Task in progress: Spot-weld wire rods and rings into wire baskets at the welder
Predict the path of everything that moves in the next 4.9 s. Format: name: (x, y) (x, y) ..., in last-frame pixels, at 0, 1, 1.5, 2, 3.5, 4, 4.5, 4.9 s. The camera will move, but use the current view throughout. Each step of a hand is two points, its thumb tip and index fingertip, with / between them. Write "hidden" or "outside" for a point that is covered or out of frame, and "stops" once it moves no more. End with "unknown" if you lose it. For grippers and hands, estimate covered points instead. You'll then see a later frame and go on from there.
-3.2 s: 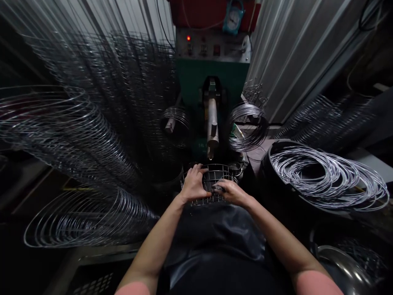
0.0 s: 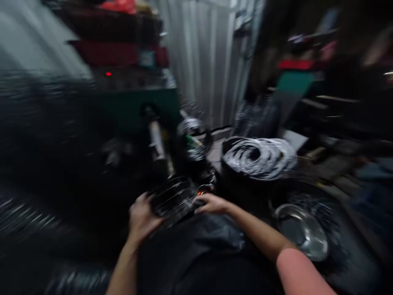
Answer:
round wire grid basket: (174, 202) (172, 200) (171, 198) (171, 194) hidden hidden (172, 201) (170, 202)
left hand: (170, 206)/(162, 191) (168, 209)/(159, 188) (167, 206)/(159, 185) (168, 198)/(158, 180) unknown
right hand: (193, 217)/(188, 211) (182, 203)/(170, 203) (180, 199)/(171, 200) (177, 192)/(171, 194) (208, 194)/(208, 194) (210, 201)/(209, 199) (206, 213)/(199, 205) (174, 202)/(171, 203)

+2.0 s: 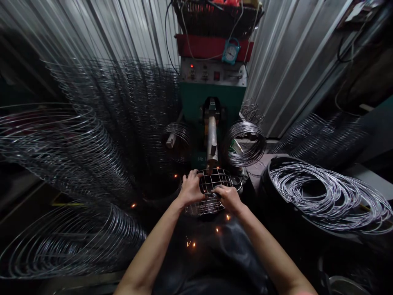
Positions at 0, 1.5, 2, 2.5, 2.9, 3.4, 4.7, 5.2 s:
round wire grid basket: (210, 193) hidden hidden (210, 201) (208, 201) (209, 197) (210, 185) (208, 178)
right hand: (216, 194)/(210, 192) (244, 210)/(244, 210) (244, 219)/(243, 215) (239, 231)/(234, 218) (212, 203)/(208, 202) (212, 204)/(208, 201) (213, 186)/(212, 181) (235, 209)/(237, 209)

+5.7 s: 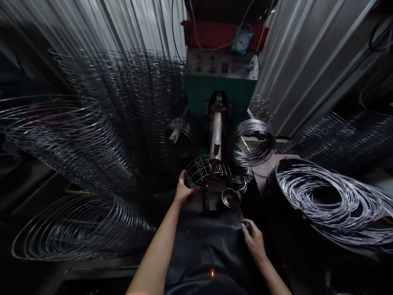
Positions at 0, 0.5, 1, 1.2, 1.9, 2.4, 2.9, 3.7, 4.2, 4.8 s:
round wire grid basket: (208, 188) (205, 201) (208, 203) (208, 200) (209, 195) (209, 187) (208, 180) (211, 196) (211, 197) (209, 193)
right hand: (242, 224)/(241, 223) (217, 211)/(211, 212) (211, 210)/(205, 202) (213, 207)/(206, 201) (215, 196)/(208, 191) (219, 196)/(217, 188) (228, 223)/(227, 226) (226, 251)/(225, 254) (231, 225)/(229, 225) (217, 167)/(216, 169)

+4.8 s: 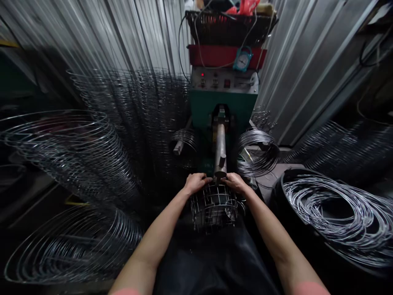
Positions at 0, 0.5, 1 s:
round wire grid basket: (214, 205) (218, 205) (192, 235)
left hand: (211, 176)/(207, 181) (209, 196)/(212, 196) (153, 249)/(163, 244)
right hand: (221, 177)/(220, 180) (222, 179)/(227, 185) (217, 186)/(221, 190)

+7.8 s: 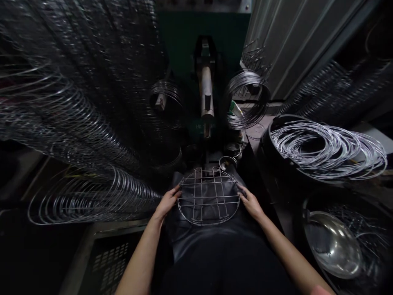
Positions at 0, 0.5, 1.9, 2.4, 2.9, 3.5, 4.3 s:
thin wire ring: hidden hidden hidden hidden (248, 133) (260, 129) (212, 190)
bunch of short wire rods: hidden hidden hidden hidden hidden (175, 124) (154, 185)
right hand: (238, 192)/(235, 184) (236, 196)/(234, 185) (246, 173)/(244, 174) unknown

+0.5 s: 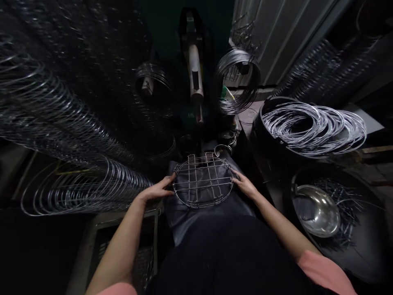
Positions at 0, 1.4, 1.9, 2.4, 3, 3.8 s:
thin wire ring: hidden hidden hidden (240, 116) (252, 110) (207, 172)
bunch of short wire rods: hidden hidden hidden hidden (166, 111) (150, 172)
right hand: (231, 177)/(229, 168) (239, 155)/(237, 157) unknown

